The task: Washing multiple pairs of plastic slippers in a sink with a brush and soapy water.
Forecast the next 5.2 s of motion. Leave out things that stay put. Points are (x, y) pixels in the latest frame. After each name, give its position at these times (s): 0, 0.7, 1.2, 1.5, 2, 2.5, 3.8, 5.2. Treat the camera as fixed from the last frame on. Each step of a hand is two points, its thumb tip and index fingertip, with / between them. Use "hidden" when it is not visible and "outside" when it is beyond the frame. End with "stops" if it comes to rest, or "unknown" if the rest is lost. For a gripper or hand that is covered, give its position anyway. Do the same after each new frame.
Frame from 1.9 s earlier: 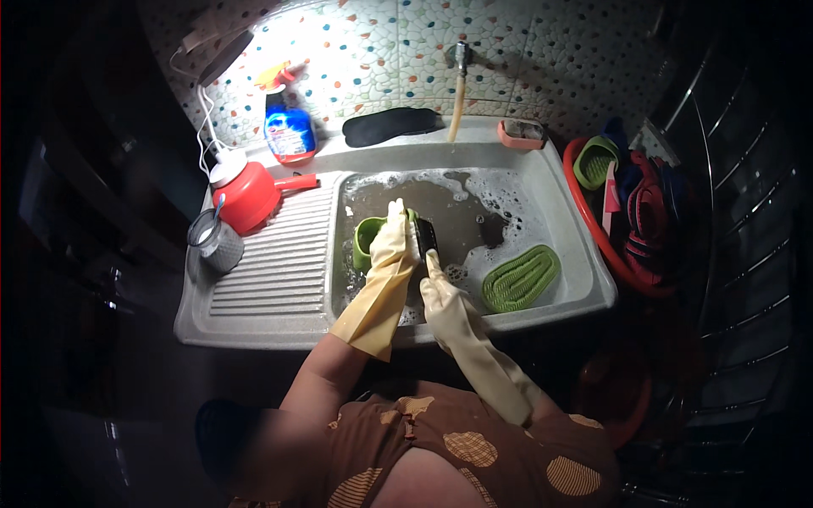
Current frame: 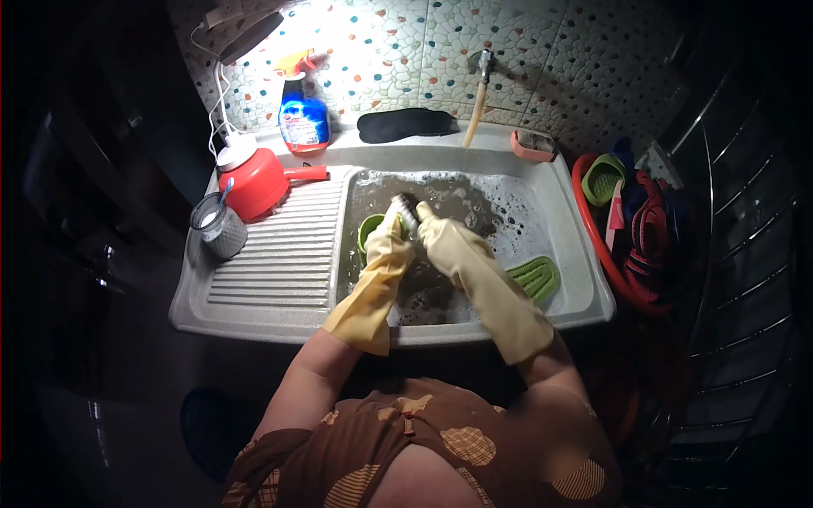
green plastic slipper: (385, 236) (401, 231) (407, 251) (407, 263) (386, 250) (398, 253) (396, 239) (366, 259)
black scrub brush with white bristles: (409, 212) (410, 191) (391, 197) (385, 208) (427, 235) (398, 218) (409, 201) (381, 237)
left hand: (406, 227)/(399, 210) (393, 224)/(388, 202) (373, 255)/(381, 214) (390, 258)/(394, 240) (373, 237)/(361, 205) (392, 214)/(392, 215) (390, 222)/(386, 208) (337, 258)/(338, 257)
right hand: (424, 225)/(427, 220) (403, 203)/(413, 185) (396, 222)/(390, 206) (405, 218)/(397, 211) (438, 245)/(433, 237) (404, 219)/(417, 232) (418, 207)/(419, 220) (387, 235)/(385, 268)

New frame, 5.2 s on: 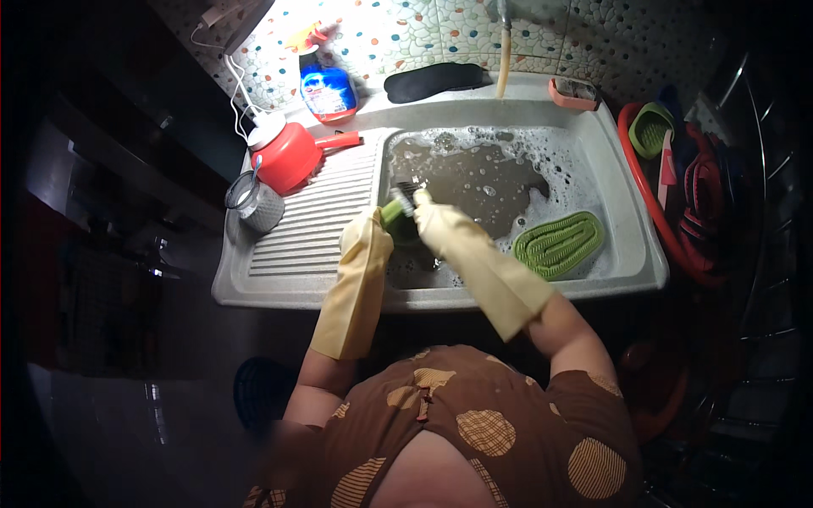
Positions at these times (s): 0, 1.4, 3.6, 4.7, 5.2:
green plastic slipper: (396, 222) (394, 217) (449, 205) (409, 209) (409, 199)
black scrub brush with white bristles: (409, 198) (376, 215) (457, 168) (448, 200) (410, 185)
left hand: (366, 223)/(368, 222) (365, 218)/(367, 222) (453, 209)/(449, 178) (411, 195)/(407, 183) (411, 191)/(408, 178)
right hand: (413, 195)/(417, 230) (395, 211)/(401, 225) (463, 175)/(471, 172) (454, 202)/(456, 202) (419, 190)/(431, 178)

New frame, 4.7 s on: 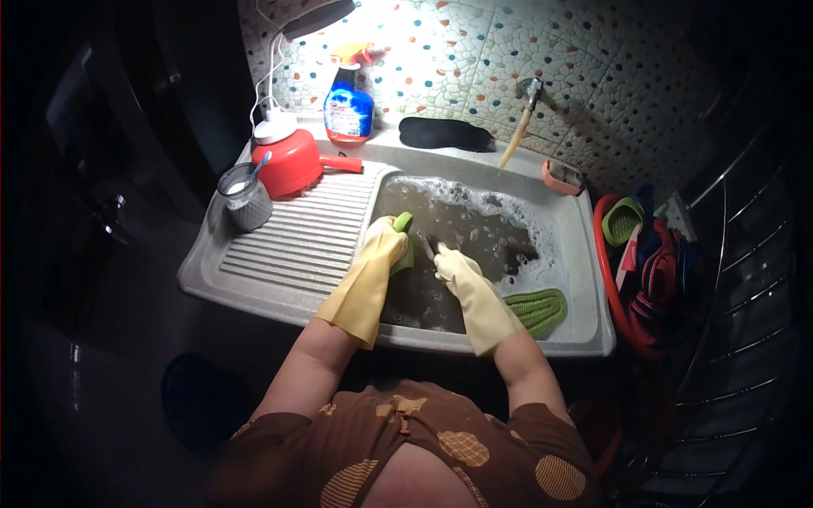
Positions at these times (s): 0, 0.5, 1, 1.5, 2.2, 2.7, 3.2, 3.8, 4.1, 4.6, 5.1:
green plastic slipper: (400, 246) (402, 237) (417, 239) (421, 243) (415, 244) (396, 247) (391, 253) (379, 249) (404, 252) (425, 267) (436, 226)
black scrub brush with white bristles: (433, 248) (411, 226) (432, 213) (432, 206) (440, 214) (414, 217) (376, 239) (422, 254) (446, 212) (453, 224) (467, 245)
left hand: (406, 234)/(405, 222) (407, 230)/(407, 218) (429, 226)/(426, 209) (422, 225)/(424, 207) (413, 226)/(415, 212) (391, 233)/(397, 219) (371, 252)/(385, 244) (357, 226)/(358, 218) (400, 225)/(403, 212) (427, 222)/(412, 200) (419, 211)/(432, 215)
right hand: (439, 250)/(439, 251) (419, 233)/(429, 224) (437, 226)/(447, 217) (454, 252)/(452, 251) (444, 228)/(450, 219) (425, 237)/(431, 232) (383, 269)/(389, 240) (423, 268)/(421, 261) (439, 221)/(442, 202) (441, 229)/(440, 233) (476, 217)/(460, 221)

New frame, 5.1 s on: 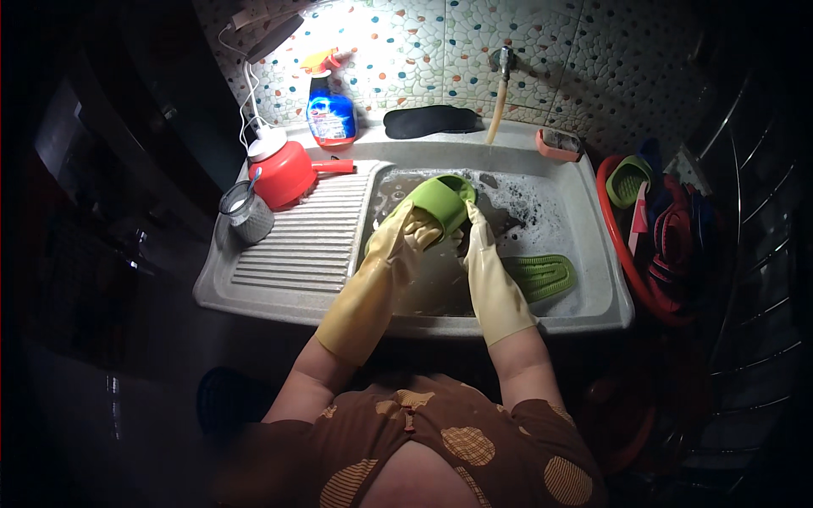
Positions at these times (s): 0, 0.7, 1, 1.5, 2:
green plastic slipper: (426, 213) (378, 232) (368, 240) (396, 225) (424, 217)
black scrub brush with white bristles: (465, 229) (403, 225) (394, 222) (442, 193) (467, 178)
left hand: (405, 202)/(421, 204) (379, 209)/(394, 203) (382, 204)/(394, 199) (406, 197)/(414, 192) (408, 197)/(414, 200)
right hand: (469, 199)/(454, 205) (412, 224)/(419, 246) (410, 224)/(419, 221) (438, 215)/(448, 200) (452, 194)/(460, 184)

